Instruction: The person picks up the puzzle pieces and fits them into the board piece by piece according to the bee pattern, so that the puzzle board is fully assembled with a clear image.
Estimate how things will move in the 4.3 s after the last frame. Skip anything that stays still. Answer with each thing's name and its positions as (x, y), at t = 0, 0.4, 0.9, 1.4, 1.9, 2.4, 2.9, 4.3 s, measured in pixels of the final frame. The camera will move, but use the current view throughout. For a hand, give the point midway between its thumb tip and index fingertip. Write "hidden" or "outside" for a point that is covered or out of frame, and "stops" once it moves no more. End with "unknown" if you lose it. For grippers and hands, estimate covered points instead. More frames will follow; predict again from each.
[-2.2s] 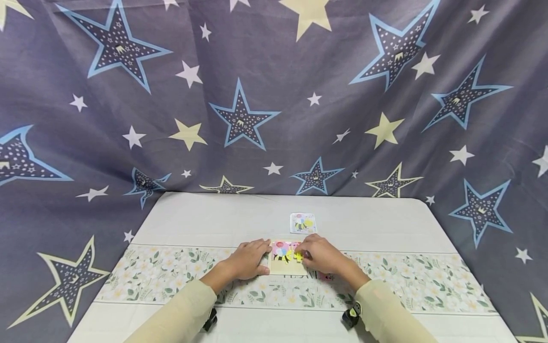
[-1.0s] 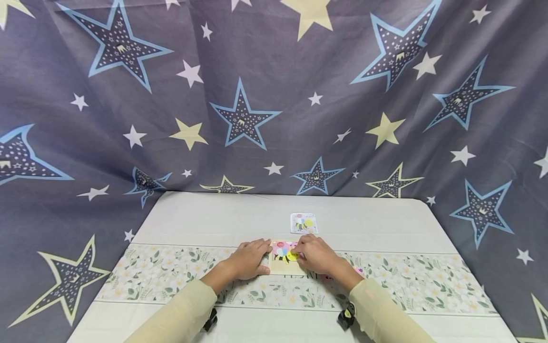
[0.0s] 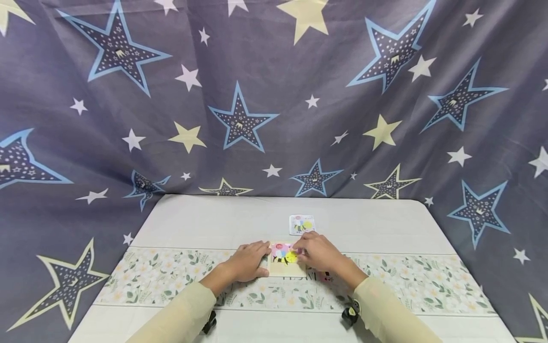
pink puzzle piece with dark spot: (326, 276) (326, 276) (326, 276) (327, 276) (325, 278) (323, 278) (315, 275) (278, 270)
right hand: (290, 253) (302, 254) (313, 262) (316, 275) (316, 277) (315, 276) (308, 272) (273, 267)

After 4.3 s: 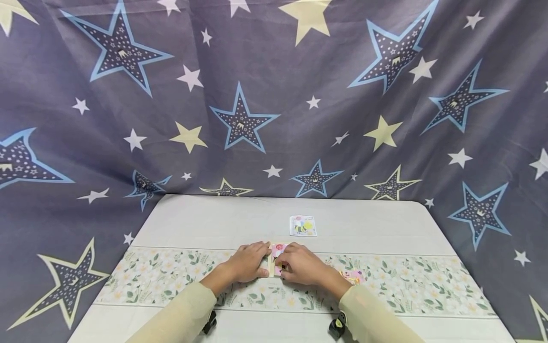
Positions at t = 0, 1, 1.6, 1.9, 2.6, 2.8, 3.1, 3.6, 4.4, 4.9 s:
right hand: (273, 268) (270, 267) (271, 267) (276, 265) (299, 265) (304, 265) (314, 266) (331, 267) (337, 275) (332, 273)

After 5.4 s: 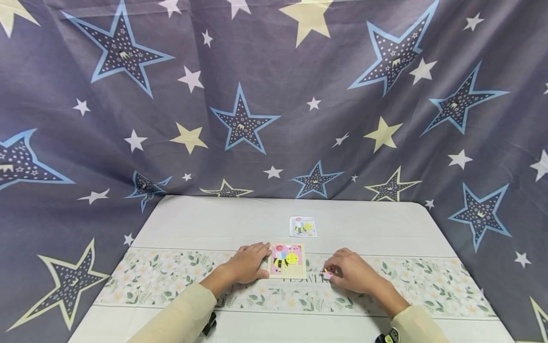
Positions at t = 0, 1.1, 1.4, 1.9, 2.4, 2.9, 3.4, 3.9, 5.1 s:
pink puzzle piece with bee belly: (328, 274) (294, 270) (289, 271) stops
right hand: (321, 272) (289, 267) (283, 267) (279, 267) (279, 269) (280, 269) (280, 269) (281, 267) (325, 262)

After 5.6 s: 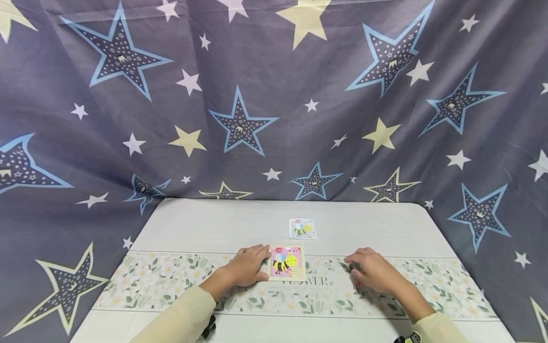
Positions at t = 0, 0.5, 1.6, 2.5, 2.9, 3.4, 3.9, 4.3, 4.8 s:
pink puzzle piece with orange mark: hidden (359, 280) (353, 281) (351, 281) (350, 280) (350, 280) (350, 280) (349, 282) (337, 278)
right hand: (342, 265) (349, 275) (344, 281) (344, 279) (344, 278) (344, 278) (344, 278) (343, 281) (330, 276)

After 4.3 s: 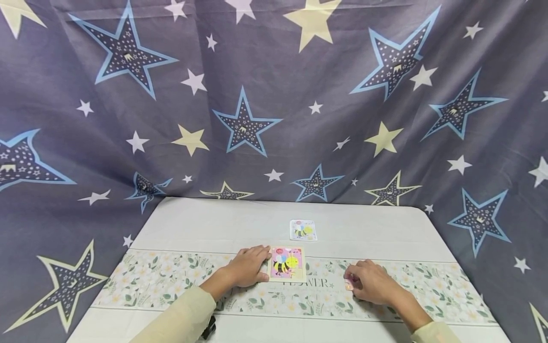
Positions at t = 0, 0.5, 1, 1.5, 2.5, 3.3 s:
pink puzzle piece with orange mark: (349, 284) (337, 280) (325, 275) (314, 275) (295, 274) hidden
right hand: (344, 283) (331, 278) (318, 274) (306, 273) (290, 272) unknown

